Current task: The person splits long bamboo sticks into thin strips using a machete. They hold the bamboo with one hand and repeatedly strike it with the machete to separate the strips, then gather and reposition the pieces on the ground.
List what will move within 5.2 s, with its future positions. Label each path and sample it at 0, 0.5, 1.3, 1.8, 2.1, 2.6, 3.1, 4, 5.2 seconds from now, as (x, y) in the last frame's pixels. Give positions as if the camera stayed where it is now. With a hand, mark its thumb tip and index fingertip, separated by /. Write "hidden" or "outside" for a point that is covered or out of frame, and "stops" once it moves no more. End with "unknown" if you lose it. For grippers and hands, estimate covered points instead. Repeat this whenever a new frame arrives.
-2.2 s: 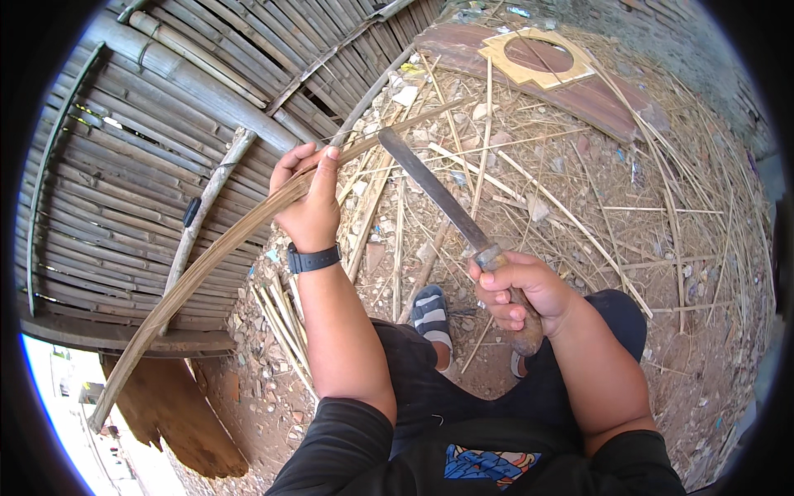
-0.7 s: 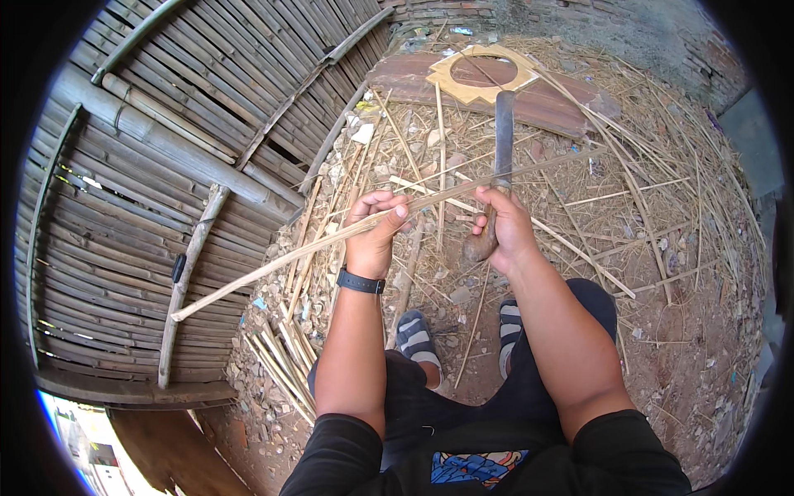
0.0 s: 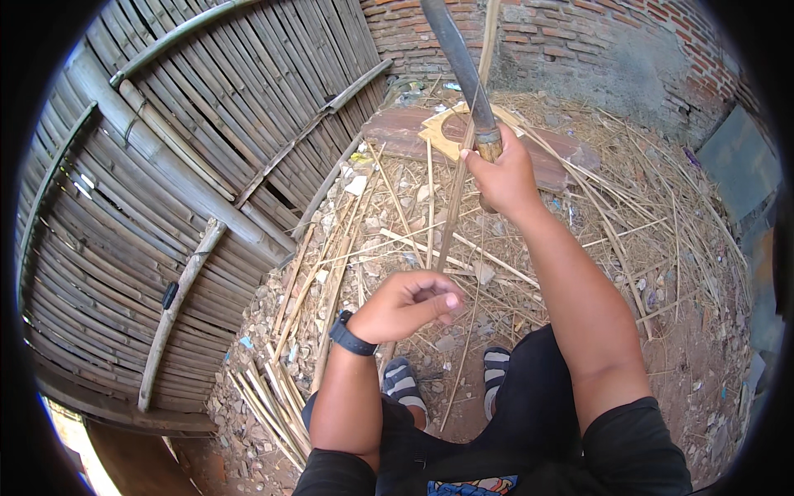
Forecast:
machete with wooden handle: (474, 93) (377, 195) (389, 268) (455, 310) (466, 294) (490, 259) (540, 234) (536, 209) (487, 198)
long bamboo strip: (469, 143) (365, 171) (351, 212) (327, 232) (305, 228) (276, 224) (279, 277) (314, 361) (456, 262)
left hand: (451, 301)/(458, 296) (149, 89)/(146, 85) (175, 74)/(216, 51) (165, 115)/(189, 102) (127, 131)/(144, 117) (71, 199)/(80, 188) (82, 362)/(82, 343) (186, 456)/(182, 440) (223, 417)/(189, 416)
right hand: (464, 151)/(476, 136) (436, 236)/(435, 211) (451, 284)/(445, 262) (495, 301)/(478, 292) (507, 297)/(493, 281) (525, 274)/(517, 258) (570, 245)/(564, 240) (527, 250)/(530, 244) (452, 256)/(460, 244)

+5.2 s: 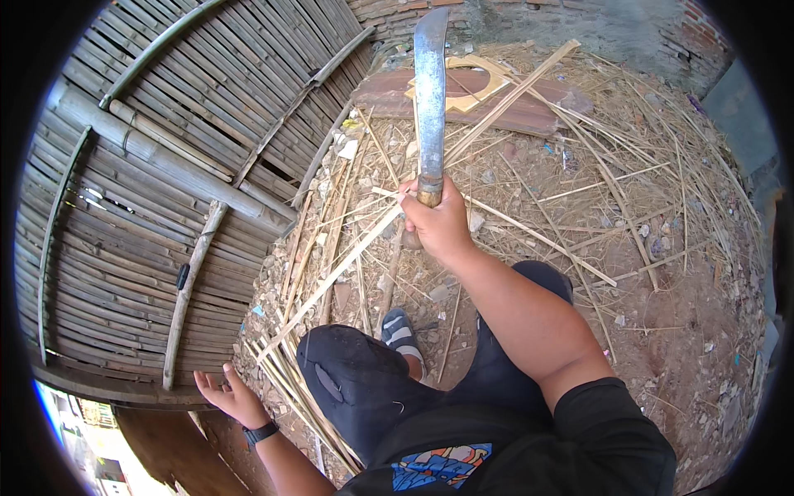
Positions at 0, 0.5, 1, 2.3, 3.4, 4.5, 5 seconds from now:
machete with wooden handle: (431, 139) (427, 129) (374, 207) (397, 167) (499, 131) (361, 235) (364, 223)
long bamboo strip: (407, 202) (396, 189) (313, 233) (339, 291) (287, 257) (346, 222) (357, 216)
left hand: (222, 368)/(195, 371) (331, 299)/(321, 296) (282, 324)/(252, 304) (280, 421)/(287, 432) (254, 367)/(265, 387) (295, 330)/(294, 345) (297, 332)/(294, 345)
right hand: (402, 197)/(409, 185) (389, 190)/(402, 180) (436, 221)/(440, 195) (443, 196)/(447, 182) (490, 164)/(516, 150) (419, 223)/(418, 207) (416, 217)/(418, 197)

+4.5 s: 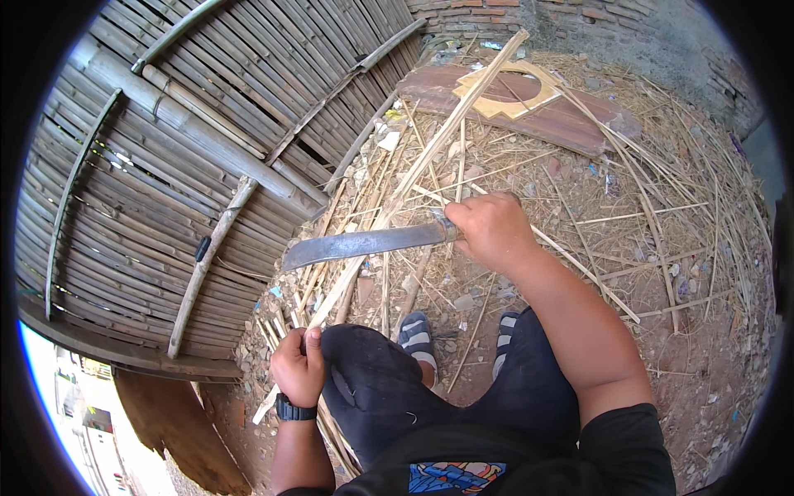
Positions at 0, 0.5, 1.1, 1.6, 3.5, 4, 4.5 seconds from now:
machete with wooden handle: (397, 238) (402, 226) (449, 152) (444, 164) (399, 194) (408, 217) (436, 199)
long bamboo strip: (382, 221) (394, 216) (374, 235) (373, 253) (357, 228) (372, 252) (334, 234)
left hand: (313, 328)/(309, 342) (314, 330)/(309, 342) (303, 343)/(299, 353) (289, 364)/(286, 380) (292, 354)/(286, 363) (300, 360)/(294, 372) (275, 359)/(271, 373)
right hand: (460, 234)/(462, 217) (458, 227)/(464, 205) (483, 195)/(492, 183) (486, 199)/(495, 184) (466, 218)/(467, 201) (469, 216)/(469, 198) (504, 205)/(498, 187)

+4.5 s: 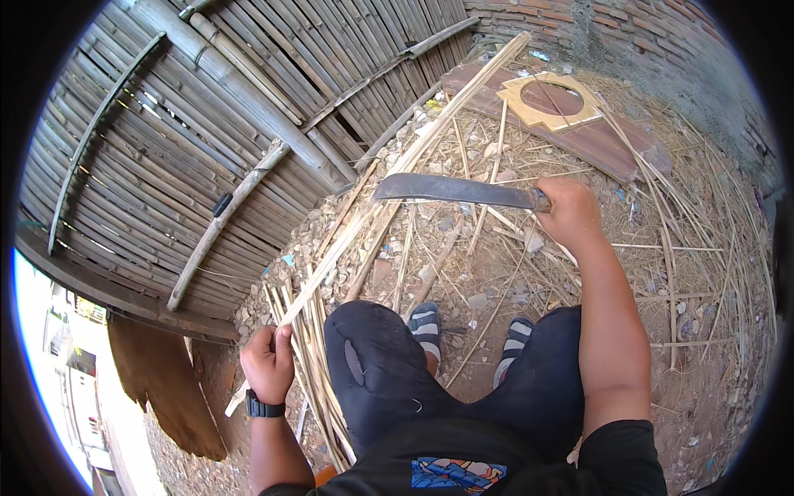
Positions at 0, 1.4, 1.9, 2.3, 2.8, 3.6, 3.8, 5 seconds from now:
machete with wooden handle: (478, 192) (455, 196) (512, 147) (477, 179) (419, 255) (507, 144) (436, 216) (507, 157)
long bamboo strip: (370, 208) (394, 235) (393, 243) (401, 228) (409, 237) (399, 230) (411, 225) (398, 245)
left hand: (287, 326)/(280, 340) (303, 336)/(295, 352) (296, 340)/(288, 354) (293, 337)/(285, 353) (308, 336)/(299, 348) (304, 330)/(295, 342) (315, 329)/(305, 346) (279, 349)/(271, 356)
right hand: (542, 210)/(539, 192) (516, 214)/(516, 195) (540, 192)/(550, 186) (522, 208)/(529, 196) (480, 253)/(475, 239) (526, 199)/(534, 193) (490, 236)/(495, 223) (531, 200)/(540, 188)

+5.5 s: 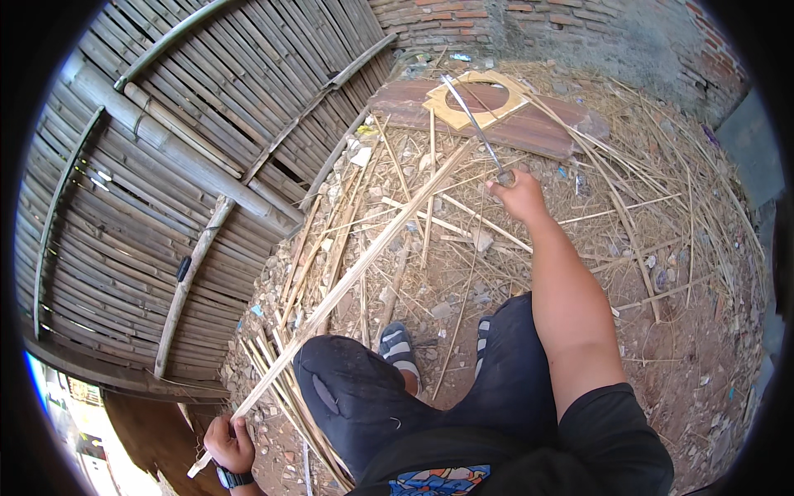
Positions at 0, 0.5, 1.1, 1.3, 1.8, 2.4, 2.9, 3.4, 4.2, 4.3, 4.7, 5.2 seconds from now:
machete with wooden handle: (481, 136) (487, 116) (555, 148) (532, 144) (525, 140) (527, 140) (533, 142) (494, 120) (351, 274) (375, 207) (388, 193) (400, 178)
long bamboo strip: (337, 294) (353, 269) (345, 279) (356, 282) (358, 288) (329, 289) (358, 305) (317, 287) (353, 261) (340, 251) (331, 255) (353, 259)
left hand: (238, 417)/(234, 425) (250, 400)/(242, 406) (255, 407)/(252, 420) (258, 409)/(255, 423) (257, 409)/(254, 423) (242, 417)/(239, 433) (252, 416)/(247, 429) (247, 391)/(239, 397) (289, 346)/(275, 352) (283, 346)/(270, 353) (278, 350)/(269, 361) (292, 304)/(271, 318)
right hand: (485, 184)/(498, 177) (481, 176)/(497, 169) (523, 147)/(521, 156) (501, 150)/(502, 157) (487, 166)/(501, 165) (494, 165)/(500, 163) (496, 163)/(509, 162) (487, 168)/(504, 160) (407, 267)/(407, 251) (422, 232)/(428, 220) (430, 224)/(437, 211) (405, 234)/(400, 233)

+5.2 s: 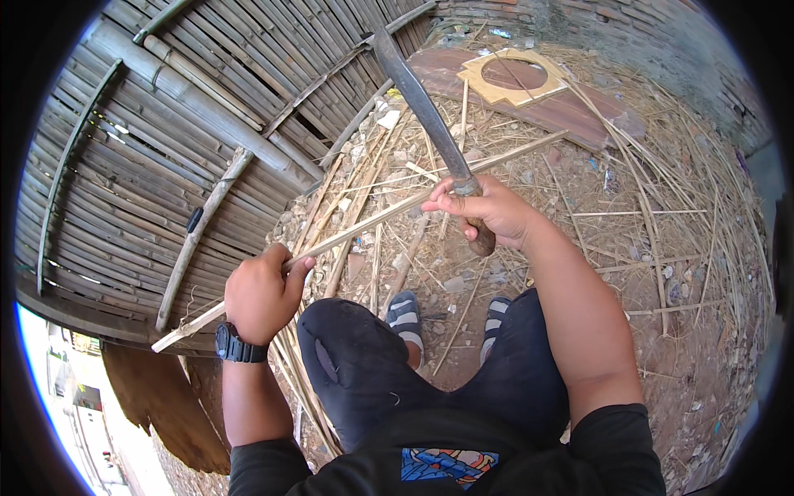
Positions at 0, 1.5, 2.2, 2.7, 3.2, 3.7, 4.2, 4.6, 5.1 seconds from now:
machete with wooden handle: (440, 139) (465, 148) (464, 152) (462, 157) (457, 157) (448, 175) (353, 231) (358, 235) (378, 232)
long bamboo strip: (378, 218) (344, 206) (332, 197) (366, 194) (339, 203) (278, 205) (276, 210) (286, 212) (286, 211)
left hand: (307, 260)/(283, 273) (376, 188)/(374, 192) (356, 204)/(369, 199) (446, 248)/(449, 262) (253, 189)/(278, 166) (192, 215)/(247, 181) (206, 211)/(259, 192) (201, 213)/(254, 196) (205, 204)/(261, 198)
right hand: (439, 199)/(432, 198) (422, 186)/(426, 183) (422, 184)/(426, 182) (418, 190)/(426, 186) (416, 190)/(420, 188) (436, 206)/(471, 200) (366, 278)/(381, 266) (378, 281)/(384, 268) (394, 276)/(399, 263)

